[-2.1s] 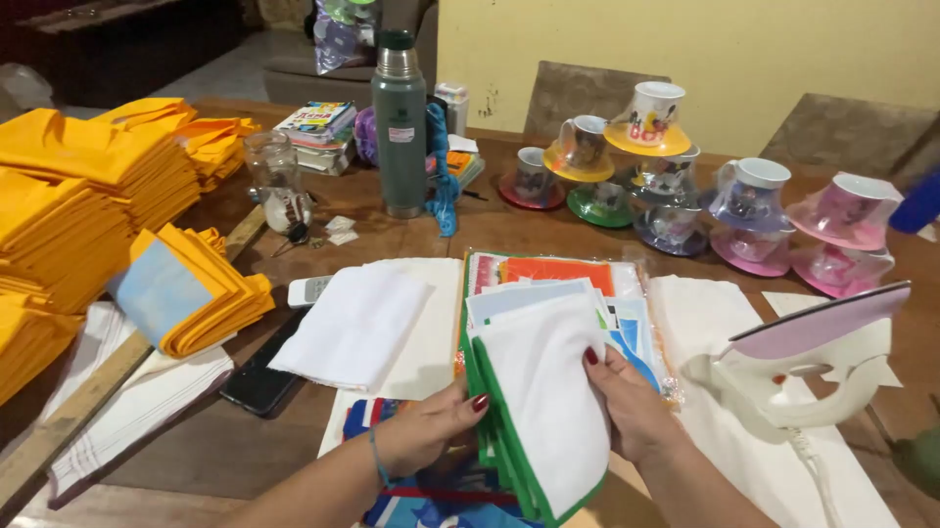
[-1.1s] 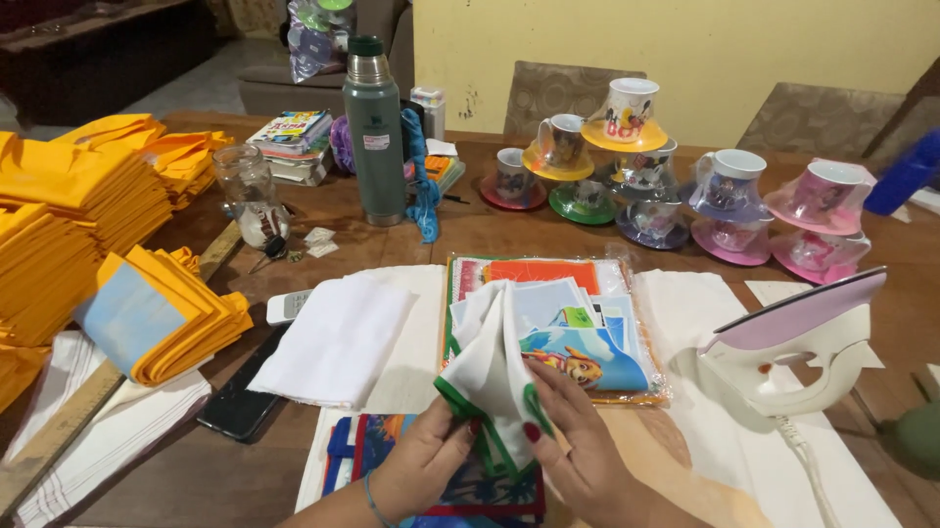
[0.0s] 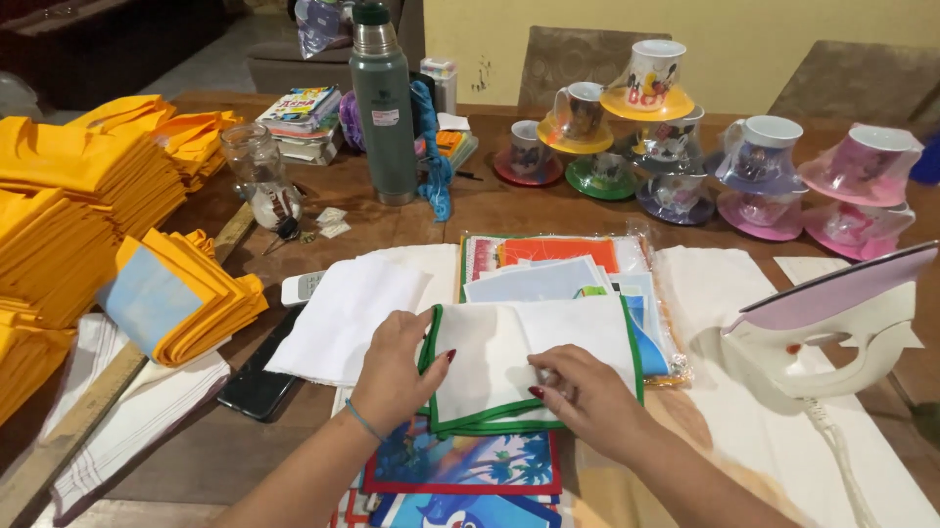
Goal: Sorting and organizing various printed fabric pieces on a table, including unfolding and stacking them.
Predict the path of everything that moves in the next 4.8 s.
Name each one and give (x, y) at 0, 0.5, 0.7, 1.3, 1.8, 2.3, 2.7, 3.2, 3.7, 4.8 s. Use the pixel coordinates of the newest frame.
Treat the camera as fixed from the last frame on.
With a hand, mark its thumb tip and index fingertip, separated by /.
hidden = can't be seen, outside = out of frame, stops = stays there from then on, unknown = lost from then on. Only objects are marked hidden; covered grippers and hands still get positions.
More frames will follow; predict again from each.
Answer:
white cloths with green trim: (529, 364) (533, 362) (540, 358) (540, 363) (534, 364) (536, 361) (548, 366) (505, 364) (530, 366) (160, 434)
Paw Patrol printed fabric: (646, 345) (646, 345) (646, 345) (646, 345) (646, 345) (646, 345) (646, 345) (646, 345) (646, 345) (567, 351)
left hand: (445, 356)/(438, 312) (502, 445)/(509, 348) (502, 483)/(534, 411) (491, 418)/(504, 347) (460, 366)/(446, 336) (459, 359)/(457, 320) (466, 362)/(453, 309) (460, 354)/(460, 327) (472, 411)/(469, 323) (472, 404)/(477, 352)
right hand: (543, 391)/(530, 364) (522, 412)/(517, 364) (540, 372)/(538, 350) (533, 386)/(534, 364) (614, 327)/(617, 309) (604, 317)/(627, 324) (609, 318)/(625, 312) (541, 361)/(551, 336) (552, 416)/(554, 362) (569, 378)/(552, 336)

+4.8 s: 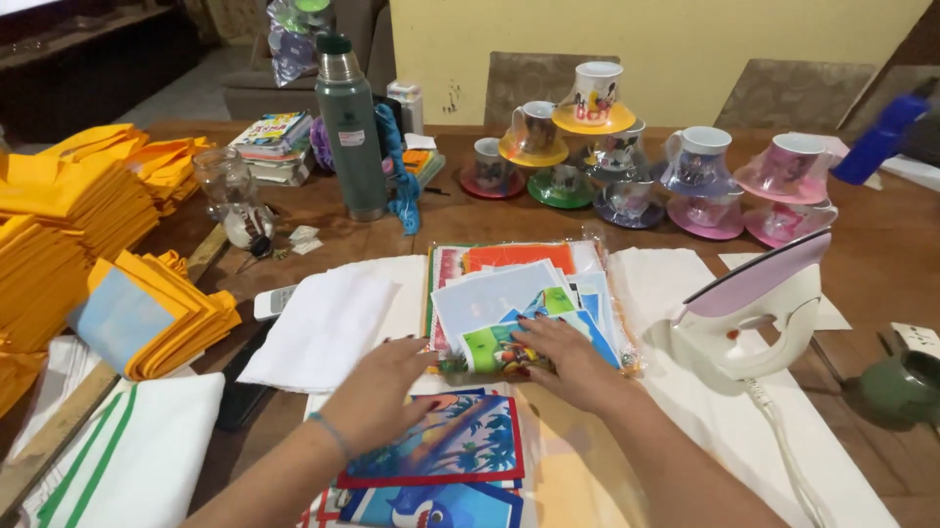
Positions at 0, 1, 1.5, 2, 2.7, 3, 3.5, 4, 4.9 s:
Paw Patrol printed fabric: (526, 346) (537, 346) (542, 349) (545, 352) (543, 352) (541, 352) (542, 353) (540, 352) (545, 358)
left hand: (436, 399)/(440, 351) (489, 325)/(486, 315) (274, 266)/(280, 271) (303, 254)/(295, 250) (294, 256)/(302, 245) (301, 253)/(320, 245) (315, 261)/(316, 257) (348, 269)/(371, 262) (338, 269)/(348, 275)
right hand: (529, 372)/(512, 334) (579, 315)/(586, 317) (579, 316)/(580, 313) (578, 315)/(583, 314) (575, 314)/(581, 314) (578, 314)/(581, 313) (576, 313)/(581, 312) (578, 316)/(580, 315) (580, 320)/(585, 319)

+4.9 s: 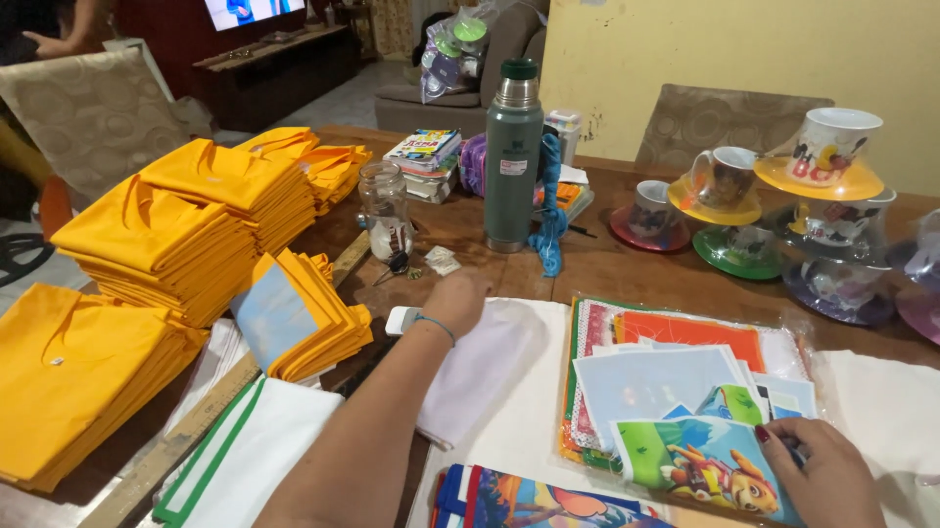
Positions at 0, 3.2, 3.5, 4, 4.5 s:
Paw Patrol printed fabric: (699, 466) (666, 437) (713, 464) (699, 470) outside
blue and green cartoon fabric: (730, 403) (730, 403) (730, 403) (730, 403) (705, 440)
left hand: (465, 300)/(474, 308) (620, 475)/(628, 430) (663, 486)/(674, 420) (652, 463)/(654, 413) (645, 431)/(661, 405)

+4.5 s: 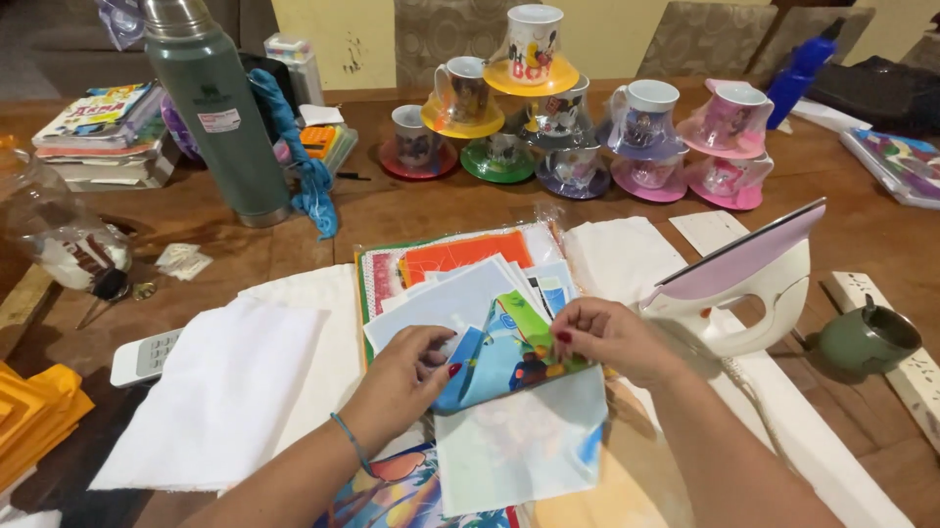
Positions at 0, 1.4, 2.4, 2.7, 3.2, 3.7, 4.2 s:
blue and green cartoon fabric: (507, 352) (505, 360) (530, 452) (530, 452) hidden hidden hidden
blue PJ Masks printed fabric: (445, 305) (445, 305) (467, 334) (471, 334) (543, 444) (582, 514) (582, 514)
large Batman printed fabric: hidden hidden hidden hidden (479, 323) (470, 332) (496, 331)
left hand: (451, 373)/(460, 341) (463, 392)/(485, 359) (399, 345)/(384, 324) (406, 335)/(401, 327) (479, 480)/(502, 457) (408, 331)/(393, 313) (453, 371)/(445, 364)
right hand: (559, 342)/(552, 340) (538, 336)/(532, 285) (544, 336)/(546, 314) (543, 335)/(547, 313) (576, 297)/(567, 293) (530, 335)/(543, 308) (537, 320)/(548, 276)

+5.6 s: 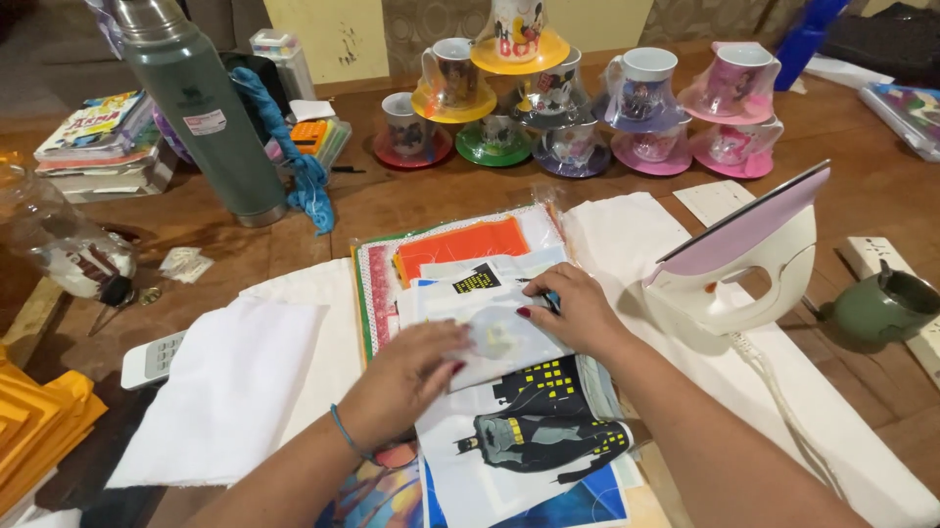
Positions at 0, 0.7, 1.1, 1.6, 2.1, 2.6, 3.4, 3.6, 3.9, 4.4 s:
medium Batman printed fabric: (496, 337) (498, 332) (495, 356) (512, 430) stops
small Batman printed fabric: hidden hidden hidden (516, 332) (519, 326) (515, 329) (543, 382) stops
left hand: (457, 367)/(470, 351) (447, 336)/(437, 299) (422, 322)/(442, 297) (451, 368)/(457, 331) (458, 385)/(469, 336) stops
right hand: (525, 311)/(527, 292) (536, 303)/(536, 271) (574, 381)/(538, 331) (641, 512)/(574, 493) (548, 301)/(543, 287) (538, 310)/(538, 296) (537, 340)/(534, 330) (529, 358)/(524, 339) stops

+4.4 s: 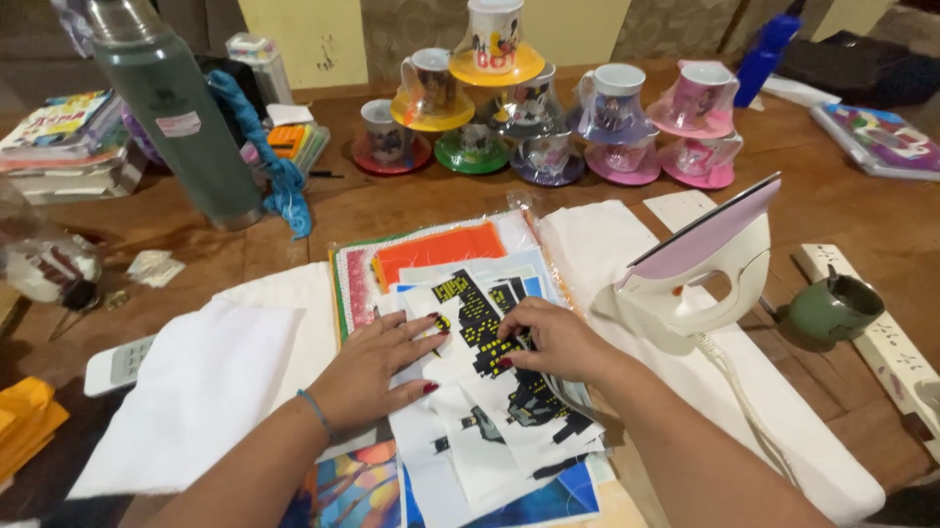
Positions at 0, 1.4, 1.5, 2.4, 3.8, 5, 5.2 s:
large Batman printed fabric: (433, 455) (447, 480) (444, 479) (465, 469) (442, 481) (445, 497) (445, 497)
medium Batman printed fabric: (482, 428) (505, 502) (498, 498) (475, 434) (474, 473) stops
small Batman printed fabric: (517, 384) (509, 394) (507, 392) (494, 373) (507, 426) stops
left hand: (430, 387)/(444, 338) outside/(459, 527) outside outside/(450, 519) outside outside outside
right hand: (505, 363)/(501, 341) (565, 483)/(538, 449) (561, 486)/(535, 450) (541, 408)/(530, 398) outside/(497, 521) (517, 400)/(529, 413) (531, 403)/(536, 417)

